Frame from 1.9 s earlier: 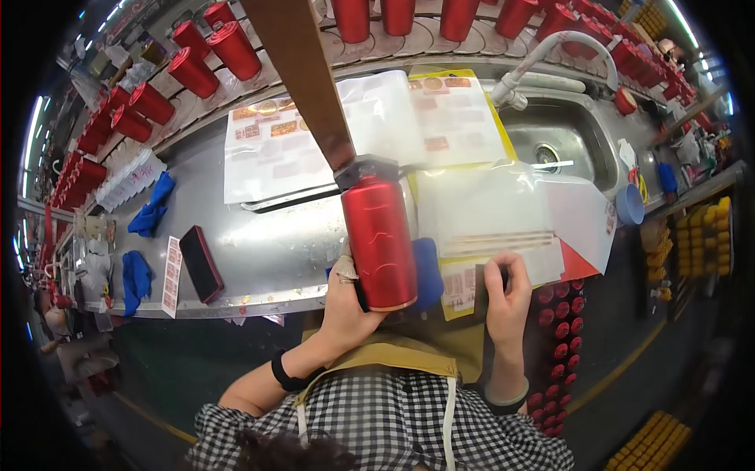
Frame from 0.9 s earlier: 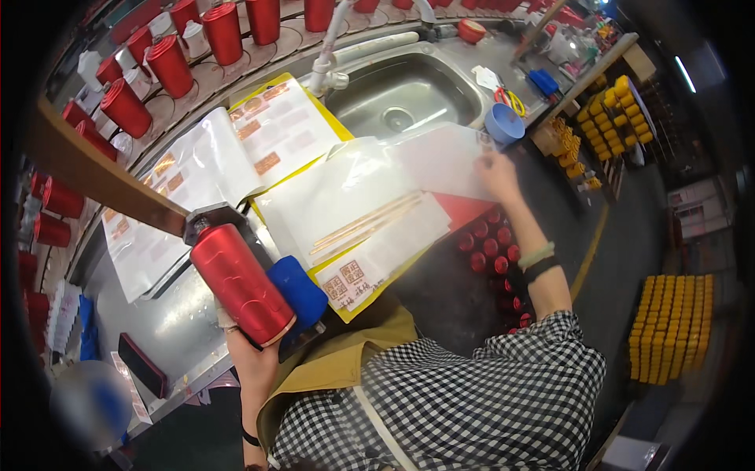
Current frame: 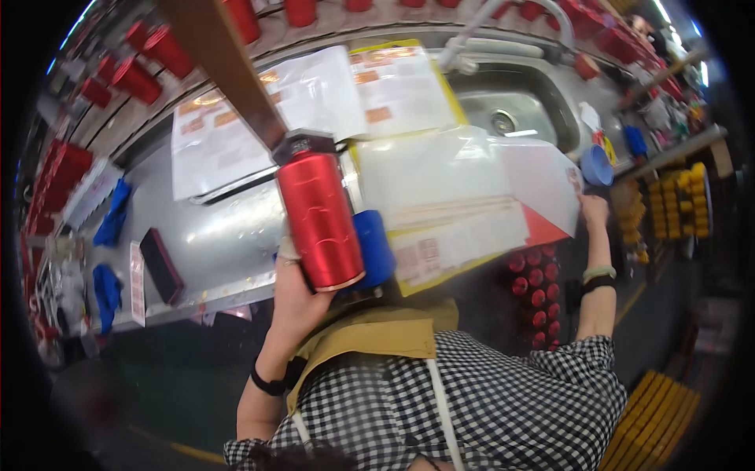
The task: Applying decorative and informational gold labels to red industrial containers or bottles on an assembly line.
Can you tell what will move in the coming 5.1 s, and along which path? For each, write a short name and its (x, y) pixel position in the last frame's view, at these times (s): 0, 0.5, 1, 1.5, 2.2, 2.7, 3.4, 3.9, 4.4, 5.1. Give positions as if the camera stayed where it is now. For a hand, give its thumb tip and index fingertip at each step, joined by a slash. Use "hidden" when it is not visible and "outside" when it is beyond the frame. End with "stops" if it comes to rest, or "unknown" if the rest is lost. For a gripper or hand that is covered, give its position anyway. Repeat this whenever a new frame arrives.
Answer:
red bottle: (320, 219) (313, 222) (312, 222) (314, 223) (315, 221) (314, 224) (325, 220) (384, 143) (411, 105) (411, 105)
dark scraper card: (596, 192) hidden hidden hidden (486, 73) (356, 166) (344, 153) (474, 93) (508, 105) hidden
gold character decal: (574, 179) (569, 173) (573, 181) (491, 115) (451, 80) (324, 213) (327, 199) (405, 114) (448, 78) hidden
left hand: (356, 274)/(308, 214) (348, 278)/(299, 226) (348, 279)/(293, 224) (358, 290)/(308, 230) (325, 233)/(284, 190) (259, 212)/(290, 182) (333, 218)/(294, 180) (378, 154)/(316, 129) outside (178, 331)/(175, 290)
right hand: (579, 196)/(582, 200) (579, 183)/(585, 191) (579, 190)/(584, 198) (509, 109)/(512, 108) (468, 70)/(463, 62) (323, 178)/(307, 167) (314, 163)/(311, 152) (443, 46)/(428, 52) (484, 54)/(468, 56) (345, 182)/(311, 157)

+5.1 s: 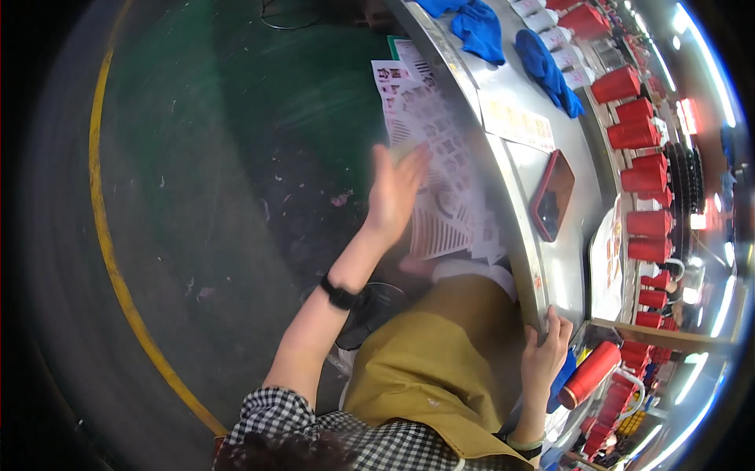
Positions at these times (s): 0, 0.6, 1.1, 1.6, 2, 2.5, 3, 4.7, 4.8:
sheet of gold decals: hidden hidden hidden hidden hidden (430, 114) (382, 103) (555, 413) (550, 393)
left hand: (373, 145)/(413, 138) (426, 105)/(420, 113) (436, 119)/(422, 116) (437, 120)/(424, 105) (444, 121)/(442, 97) (437, 118)/(421, 112) (373, 132)/(350, 120) (531, 268)/(551, 250) (526, 269)/(545, 249)

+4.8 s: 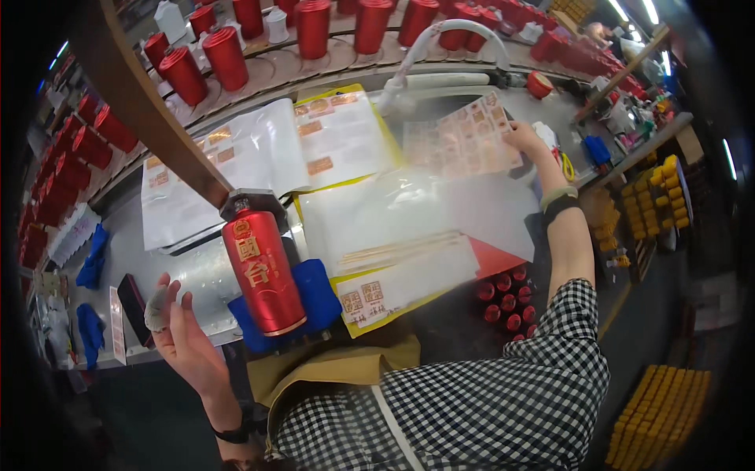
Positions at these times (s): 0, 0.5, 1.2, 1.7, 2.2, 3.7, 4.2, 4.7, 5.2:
dark scraper card: hidden hidden (307, 223) (303, 222) (305, 227) hidden (416, 190) (392, 172) (357, 147)
gold character decal: (250, 254) (254, 252) (251, 245) (251, 245) (252, 245) (247, 243) (367, 159) hidden hidden
gold character decal: hidden hidden hidden hidden hidden hidden hidden (434, 151) (324, 152)
sheet of gold decals: (462, 139) (447, 147) stops
left hand: (174, 305)/(162, 280) (256, 266)/(232, 240) (271, 266)/(245, 228) (271, 266)/(239, 228) (254, 245)/(239, 218) (248, 267)/(243, 235) (220, 259)/(240, 238) (237, 261)/(241, 239) (243, 256)/(246, 231)
right hand: (509, 138)/(507, 132) (409, 173)/(406, 158) (281, 219)/(281, 206) (263, 229)/(278, 208) (266, 235)/(279, 207) (270, 288)/(271, 268) (399, 153)/(398, 157) (446, 150)/(449, 148) (320, 144)/(319, 135)

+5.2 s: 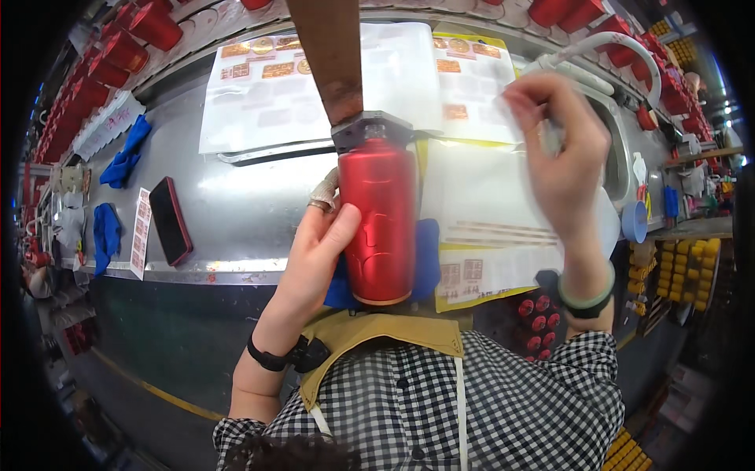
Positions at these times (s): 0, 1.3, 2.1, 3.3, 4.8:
dark scraper card: (552, 137) (425, 152) (443, 187) (440, 197) (425, 121)
gold character decal: (508, 120) (381, 204) stops
left hand: (353, 206)/(351, 168) (394, 230)/(346, 166) (365, 193)/(344, 152) (365, 191)/(345, 153) (379, 196)/(347, 149)
right hand: (506, 109)/(510, 99) (370, 160)/(393, 155) (394, 180)/(405, 145) (383, 202)/(406, 153) (440, 128)/(419, 115)

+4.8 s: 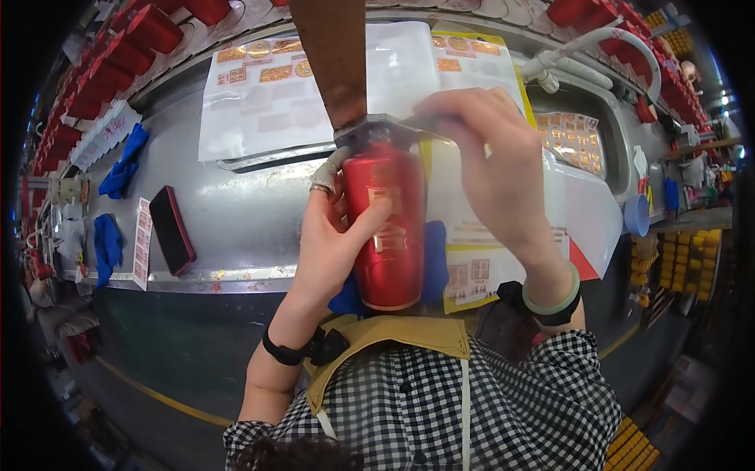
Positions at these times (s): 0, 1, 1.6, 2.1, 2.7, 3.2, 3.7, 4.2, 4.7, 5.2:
dark scraper card: (432, 125) (444, 204) (448, 221) (444, 218) (396, 225) (420, 153) (378, 188) (486, 146) (487, 176) (449, 206)
left hand: (386, 201)/(351, 153) (375, 222)/(356, 172) (381, 231)/(349, 174) (364, 222)/(350, 177) (316, 206)/(360, 186) (306, 207)/(355, 187) (315, 213)/(358, 188) (391, 244)/(370, 183) (384, 227)/(376, 167) (279, 197)/(350, 171)
right hand: (447, 132)/(426, 119) (444, 197)/(431, 181) (397, 233)/(420, 174) (411, 221)/(435, 163) (425, 244)/(408, 242) (431, 195)/(423, 184) (399, 218)/(385, 213) (484, 146)/(493, 122) (488, 173)/(493, 149) (371, 270)/(366, 264)

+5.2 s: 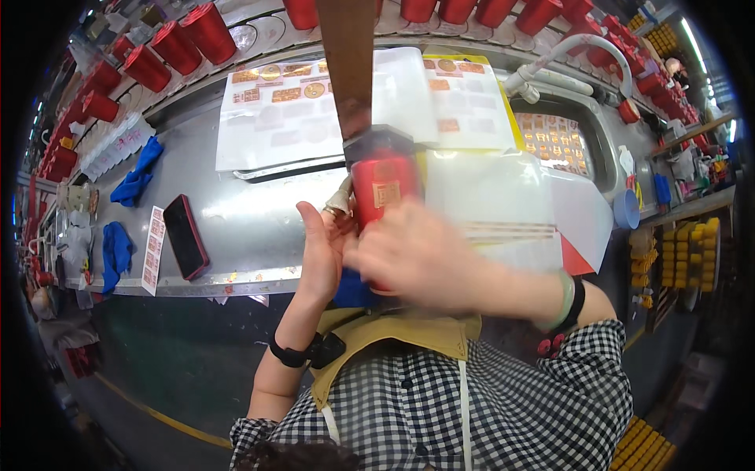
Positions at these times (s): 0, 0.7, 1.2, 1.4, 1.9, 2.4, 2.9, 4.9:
dark scraper card: (441, 197) (394, 237) (414, 168) (421, 141) hidden hidden hidden (415, 262)
translucent white paper sheet: (580, 215) (580, 215) (580, 215) (580, 215) (572, 207) (562, 197) (595, 195) hidden
left hand: (293, 197)/(354, 179) (299, 193)/(364, 183) (294, 197)/(358, 185) (299, 193)/(352, 179) (390, 217)/(357, 181) (389, 216)/(356, 183) (388, 214)/(358, 182) (366, 206)/(361, 176)
right hand: (377, 257)/(372, 250) (410, 246)/(401, 245) (396, 262)/(384, 259) (414, 165)/(418, 147) (592, 210)/(598, 222) (595, 197)/(588, 199) (615, 215)/(614, 207) (442, 253)/(426, 258)

